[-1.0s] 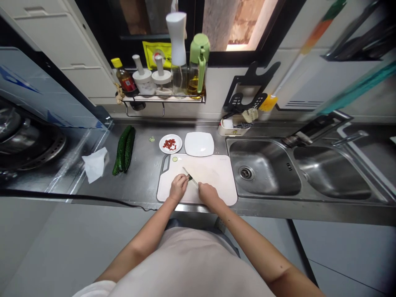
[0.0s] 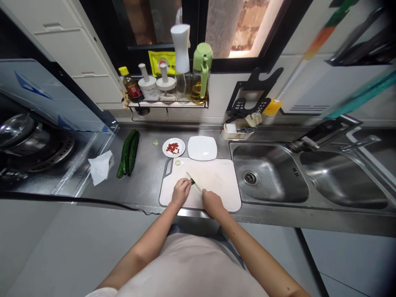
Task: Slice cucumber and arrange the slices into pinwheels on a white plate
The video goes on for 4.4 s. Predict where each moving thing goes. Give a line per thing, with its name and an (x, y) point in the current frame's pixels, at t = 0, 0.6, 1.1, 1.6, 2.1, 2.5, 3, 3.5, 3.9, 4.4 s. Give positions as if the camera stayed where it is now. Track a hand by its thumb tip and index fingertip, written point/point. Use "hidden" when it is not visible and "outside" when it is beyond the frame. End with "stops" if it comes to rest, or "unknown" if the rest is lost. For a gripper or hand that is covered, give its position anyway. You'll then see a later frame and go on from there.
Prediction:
kitchen knife with black handle: (199, 187) (195, 183) (200, 190) (205, 195) (206, 191) (207, 190) (208, 191) (213, 187) (215, 185) (216, 186)
thin round cucumber slice: hidden hidden hidden hidden (199, 181) (197, 178) (196, 178) (186, 169) (181, 166) (181, 163)
left hand: (190, 183)/(193, 182) (190, 183)/(193, 182) (190, 183)/(193, 182) (190, 184)/(193, 182) (186, 182)/(187, 177) (196, 180)/(196, 175) (197, 180)/(197, 176) (187, 170)/(184, 171) (180, 166)/(178, 167) (178, 164)/(178, 162)
right hand: (206, 196)/(204, 196) (203, 190)/(200, 189) (209, 198)/(206, 198) (212, 202)/(210, 203) (211, 199)/(211, 196) (211, 198)/(212, 188) (212, 198)/(212, 188) (217, 195)/(218, 189) (220, 194)/(220, 190) (220, 194)/(220, 191)

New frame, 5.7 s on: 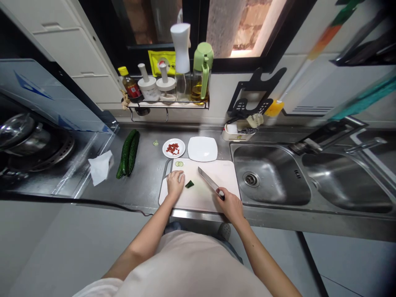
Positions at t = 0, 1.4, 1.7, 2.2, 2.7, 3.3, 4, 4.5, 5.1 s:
kitchen knife with black handle: (213, 186) (200, 188) (200, 188) (199, 188) (201, 193) (201, 192) stops
left hand: (183, 175)/(184, 172) (190, 184)/(192, 182) stops
right hand: (217, 194)/(218, 192) (206, 194)/(206, 195) (205, 194)/(205, 195) (205, 194)/(205, 195) (209, 201)/(208, 202) (209, 201)/(207, 201) (205, 198)/(204, 199) stops

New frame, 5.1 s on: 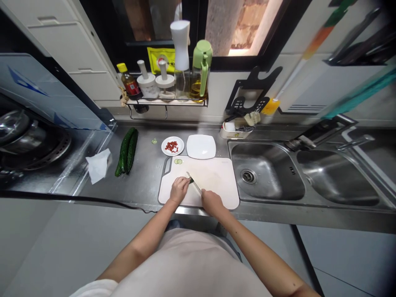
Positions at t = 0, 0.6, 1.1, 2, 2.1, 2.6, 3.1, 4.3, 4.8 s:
kitchen knife with black handle: (197, 187) (197, 187) (195, 185) (199, 189) (198, 188) (195, 184) (200, 192) (205, 195) (204, 187)
right hand: (204, 195)/(203, 196) (204, 195)/(202, 196) (202, 191)/(200, 191) (206, 197)/(204, 197) (205, 196)/(203, 196) (203, 192)/(200, 191) (209, 201)/(206, 200) (211, 204)/(210, 205) (209, 195)/(209, 193)

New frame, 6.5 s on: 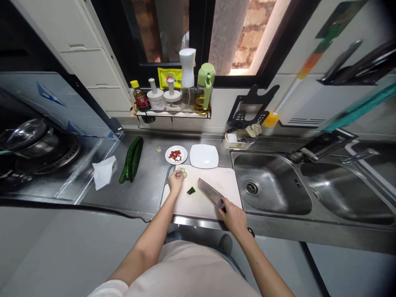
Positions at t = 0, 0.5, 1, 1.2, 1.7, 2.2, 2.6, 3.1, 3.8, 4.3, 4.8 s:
kitchen knife with black handle: (215, 196) (216, 198) (216, 196) (216, 196) (216, 196) (214, 196) (212, 196) (203, 195) (200, 194) (203, 200) (203, 200)
left hand: (183, 174)/(182, 172) (182, 171)/(183, 168) (183, 170)/(183, 170) (183, 170)/(184, 170) (182, 171)/(182, 170) (182, 183)/(181, 182) (188, 189)/(190, 188) (191, 191)/(193, 189) stops
right hand: (220, 207)/(221, 201) (222, 207)/(223, 204) (222, 206)/(223, 202) (222, 206)/(223, 202) (221, 206)/(222, 203) (220, 206)/(221, 203) (217, 202)/(216, 199) (208, 200)/(208, 201) (205, 200)/(205, 202) (209, 208)/(208, 209) (208, 207)/(208, 208)

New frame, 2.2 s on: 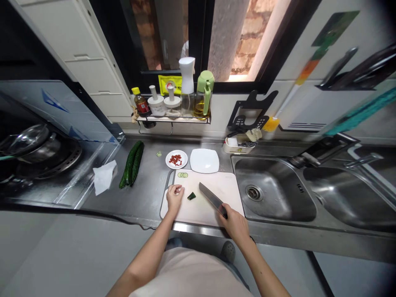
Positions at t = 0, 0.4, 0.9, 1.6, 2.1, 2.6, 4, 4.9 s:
kitchen knife with black handle: (215, 201) (212, 202) (204, 201) (200, 200) (203, 206) (203, 206) (199, 202) (200, 204)
left hand: (182, 188)/(182, 187) (189, 194)/(190, 194) (191, 196)/(194, 194) stops
right hand: (221, 212)/(222, 209) (218, 208)/(217, 205) (208, 206)/(209, 207) (205, 206)/(205, 208) (209, 214)/(208, 215) (209, 213)/(208, 215) (205, 209)/(204, 210) (206, 211)/(204, 212)

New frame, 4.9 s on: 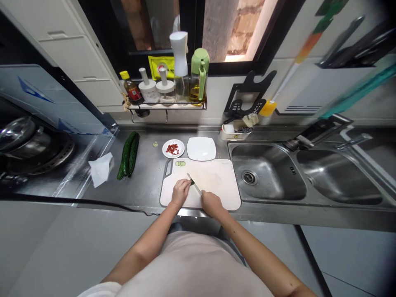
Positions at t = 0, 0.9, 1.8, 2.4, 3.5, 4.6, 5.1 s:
kitchen knife with black handle: (198, 190) (199, 192) (195, 185) (200, 193) (197, 188) (205, 190) (208, 190)
left hand: (189, 184)/(192, 182) (188, 184)/(192, 182) (189, 183)/(192, 181) (189, 184)/(192, 182) (189, 184)/(192, 182) (188, 183)/(191, 181) (186, 176)/(186, 173)
right hand: (204, 196)/(203, 197) (206, 200)/(205, 201) (202, 193)/(199, 192) (209, 204)/(206, 203) (203, 194)/(202, 194) (215, 198)/(212, 195) (216, 196)/(214, 187)

